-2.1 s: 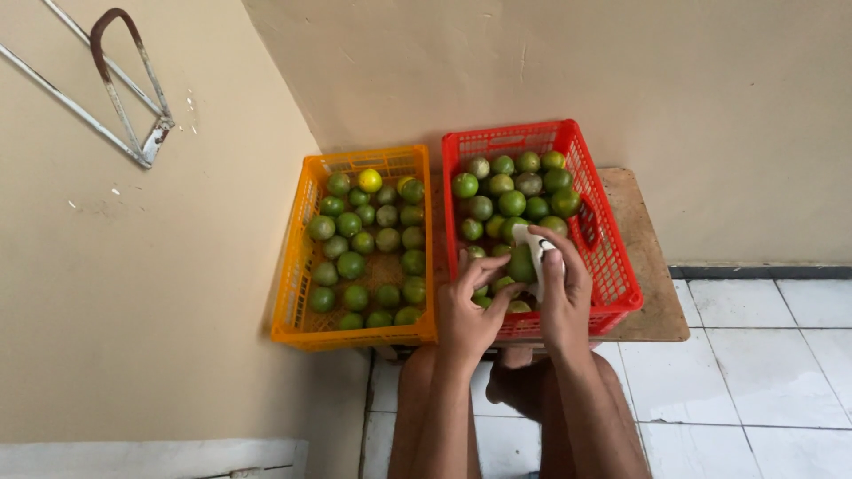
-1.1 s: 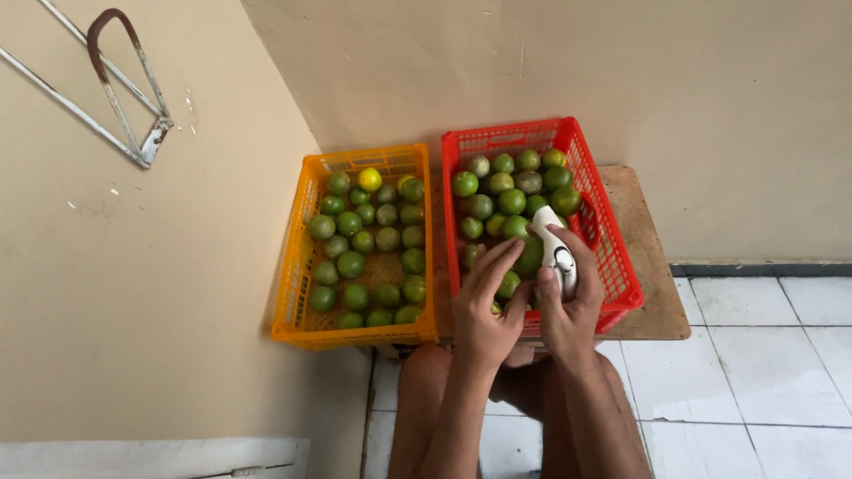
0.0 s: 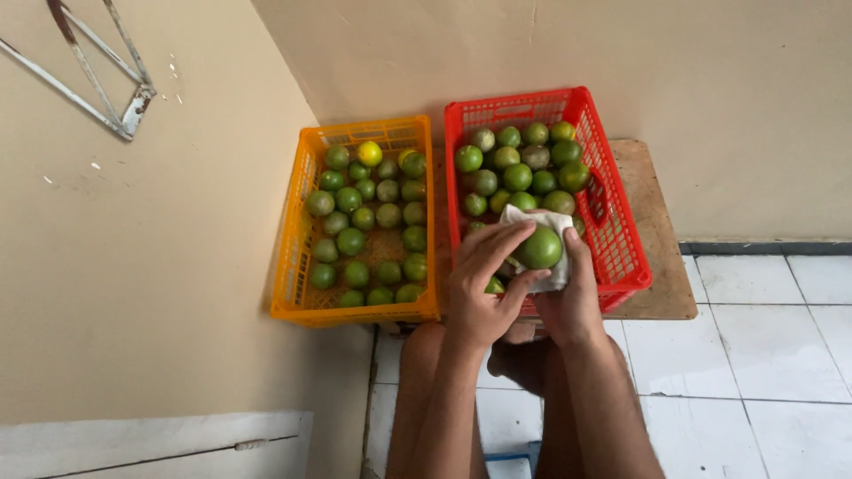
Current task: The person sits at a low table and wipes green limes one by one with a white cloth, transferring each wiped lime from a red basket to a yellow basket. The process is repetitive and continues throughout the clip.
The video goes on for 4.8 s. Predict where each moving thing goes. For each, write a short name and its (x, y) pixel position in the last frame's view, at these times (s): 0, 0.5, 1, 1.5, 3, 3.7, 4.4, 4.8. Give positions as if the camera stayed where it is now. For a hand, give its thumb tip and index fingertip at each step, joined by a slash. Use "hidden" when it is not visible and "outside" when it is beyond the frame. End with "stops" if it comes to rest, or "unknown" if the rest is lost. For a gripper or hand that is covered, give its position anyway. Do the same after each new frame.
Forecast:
white cloth: (549, 243) (545, 251) (644, 214) (645, 204) (526, 212) (525, 215) (515, 220) (514, 223)
green lime: (538, 247) (532, 237) (486, 222) (492, 190) (485, 197) stops
green lime: (326, 250) (326, 250) (326, 250) (326, 250) (349, 228) (350, 230) (338, 228) (337, 230)
left hand: (547, 268)/(530, 225) (538, 260)/(519, 225) (499, 237)/(477, 204) (499, 204)/(490, 178) (359, 233)/(346, 214) (355, 235)/(343, 220) (352, 239)/(339, 213) (351, 237)/(330, 221)
right hand: (571, 226)/(533, 209) (561, 218)/(535, 208) (685, 214)/(654, 188) (685, 202)/(655, 182) (514, 219)/(525, 200) (509, 214)/(532, 199) (500, 223)/(520, 207) (500, 227)/(512, 208)

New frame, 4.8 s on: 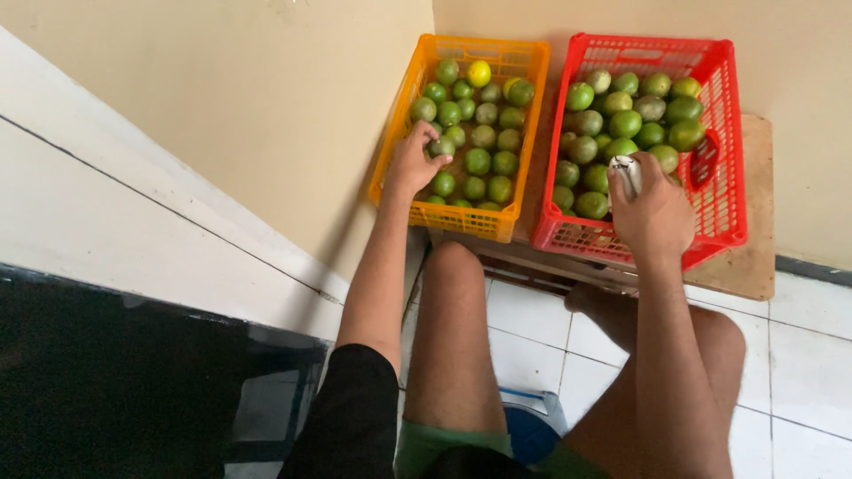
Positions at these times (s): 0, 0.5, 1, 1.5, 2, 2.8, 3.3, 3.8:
white cloth: (624, 174) (632, 172) (636, 175) (694, 168) (668, 176) (694, 176) stops
green lime: (441, 148) (446, 145) (464, 119) (678, 138) (672, 141) (700, 141) stops
left hand: (450, 158)/(435, 138) (452, 158)/(436, 141) (465, 135)/(441, 124) (655, 183)/(628, 158) (644, 187)/(630, 165) (659, 190)/(650, 154) (654, 189)/(646, 161) (657, 188)/(645, 160)
right hand: (610, 174)/(626, 160) (619, 174)/(635, 157) (622, 175)/(643, 149) (694, 167)/(697, 132) (646, 187)/(667, 142) (683, 184)/(708, 143) (675, 180)/(701, 143) (670, 180)/(702, 143)

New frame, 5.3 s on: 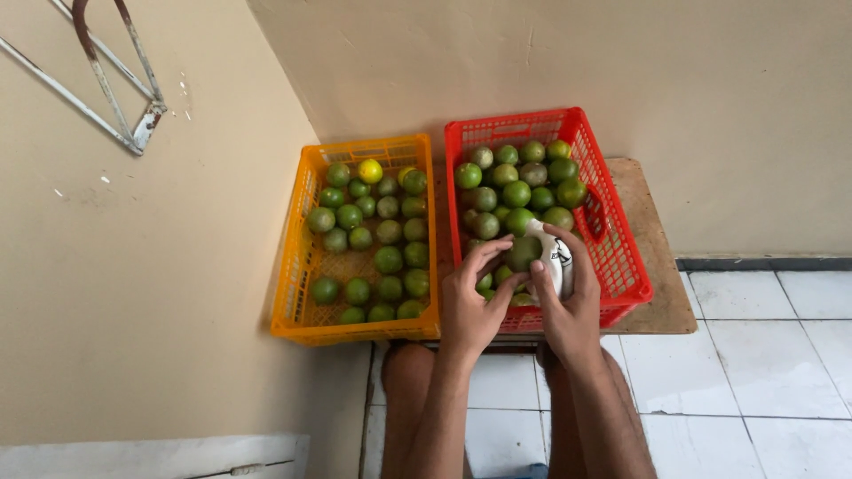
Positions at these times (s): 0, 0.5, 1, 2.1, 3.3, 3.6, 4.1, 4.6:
green lime: (523, 253) (526, 252) (528, 254) (531, 254) (528, 255) (530, 261) (541, 275) (535, 271)
left hand: (525, 272)/(514, 244) (526, 271)/(517, 235) (527, 275)/(518, 239) (534, 275)/(514, 269) (532, 277)/(513, 256) (539, 281)/(513, 265) (536, 290)/(539, 248) (536, 285)/(536, 248)
right hand: (538, 262)/(548, 225) (541, 258)/(550, 224) (545, 260)/(551, 228) (544, 261)/(549, 230) (541, 262)/(546, 231) (552, 265)/(555, 234) (556, 265)/(542, 240) (539, 260)/(533, 240)

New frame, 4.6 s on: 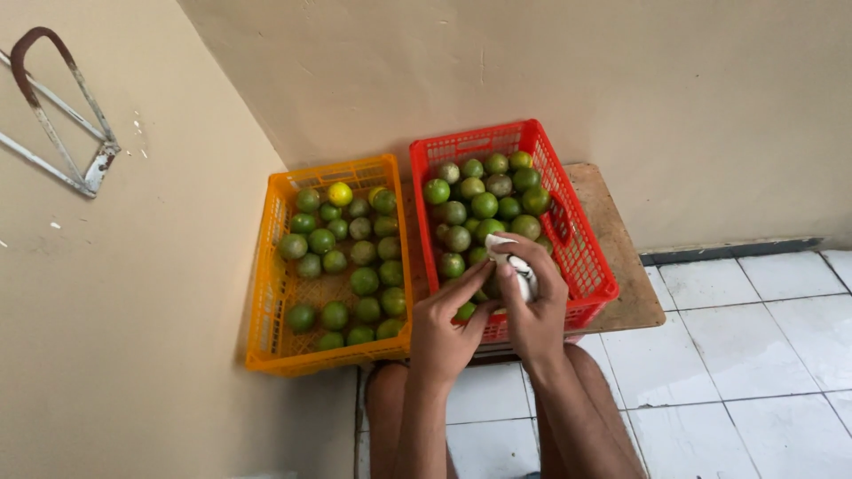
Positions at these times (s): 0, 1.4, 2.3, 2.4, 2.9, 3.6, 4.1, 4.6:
white cloth: (515, 266) (529, 270) (518, 266) (521, 261) (522, 256) (574, 256) (511, 257) (503, 260)
green lime: (495, 283) (514, 296) (495, 277) (497, 274) (496, 268) (467, 259) (483, 263) (479, 266)
left hand: (499, 296)/(495, 261) (513, 313)/(503, 280) (506, 289)/(499, 258) (504, 291)/(494, 254) (510, 286)/(490, 252) (484, 277)/(455, 246) (491, 282)/(473, 252) (488, 286)/(475, 250)
right hand: (496, 273)/(490, 253) (524, 266)/(503, 252) (509, 277)/(508, 243) (514, 271)/(507, 242) (526, 253)/(511, 230) (593, 248)/(593, 229) (510, 257)/(500, 231) (495, 262)/(494, 234)

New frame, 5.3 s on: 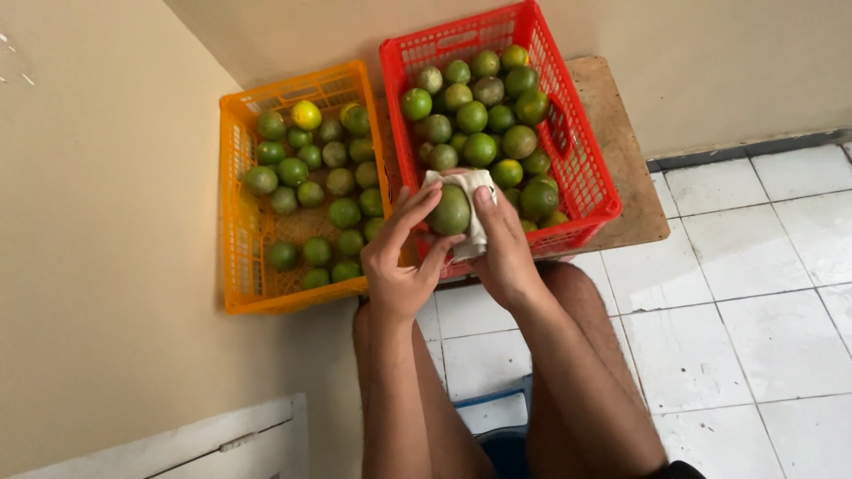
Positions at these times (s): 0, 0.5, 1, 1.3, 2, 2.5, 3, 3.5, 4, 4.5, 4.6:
white cloth: (471, 206) (469, 203) (484, 209) (485, 196) (473, 203) (488, 218) (481, 211) (487, 214) (495, 203) (501, 205) (504, 200)
green lime: (449, 210) (444, 217) (463, 199) (463, 204) (462, 206) (460, 207) (456, 204) (465, 208) (476, 218) (474, 219) (482, 224)
left hand: (464, 230)/(439, 189) (452, 225)/(441, 192) (473, 224)/(444, 179) (473, 228)/(451, 178) (467, 226)/(453, 185) (479, 228)/(447, 183) (476, 228)/(445, 181) (477, 232)/(449, 187) (480, 236)/(472, 200) (488, 238)/(469, 198) (491, 241)/(471, 202)
right hand: (476, 183)/(446, 173) (438, 209)/(435, 169) (495, 174)/(463, 166) (492, 183)/(469, 159) (452, 210)/(457, 167) (505, 171)/(455, 174) (488, 176)/(455, 173) (495, 178)/(462, 169) (500, 193)/(468, 175) (487, 225)/(486, 173) (497, 213)/(480, 173)

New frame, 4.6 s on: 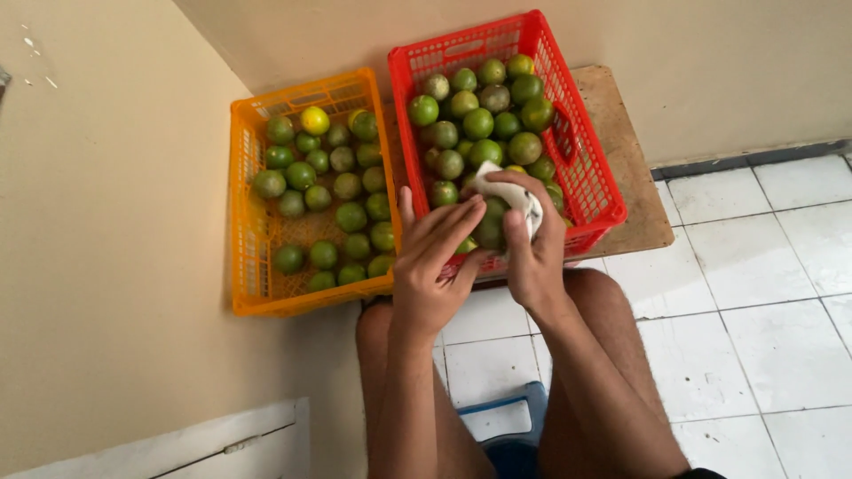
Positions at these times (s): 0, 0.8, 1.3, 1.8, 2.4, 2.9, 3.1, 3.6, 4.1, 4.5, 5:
white cloth: (513, 200) (505, 212) (504, 207) (517, 223) (509, 210) (530, 216) (598, 183) (600, 183) (598, 180) (601, 183) (607, 184)
green lime: (491, 222) (488, 221) (484, 222) (511, 235) (501, 228) (493, 223) (487, 199) (513, 147) stops
left hand: (499, 240)/(481, 200) (488, 241)/(479, 205) (489, 245)/(474, 201) (505, 249)/(517, 233) (485, 243)/(483, 216) (500, 247)/(491, 206) (494, 221)/(482, 177) (518, 191)/(529, 169) (521, 178)/(534, 168) (528, 219)/(539, 203) (532, 190)/(540, 168)
right hand: (506, 211)/(489, 174) (485, 225)/(479, 191) (482, 233)/(478, 190) (532, 190)/(480, 199) (473, 247)/(461, 215) (523, 203)/(505, 188) (623, 167)/(597, 152) (643, 166)/(613, 148) stops

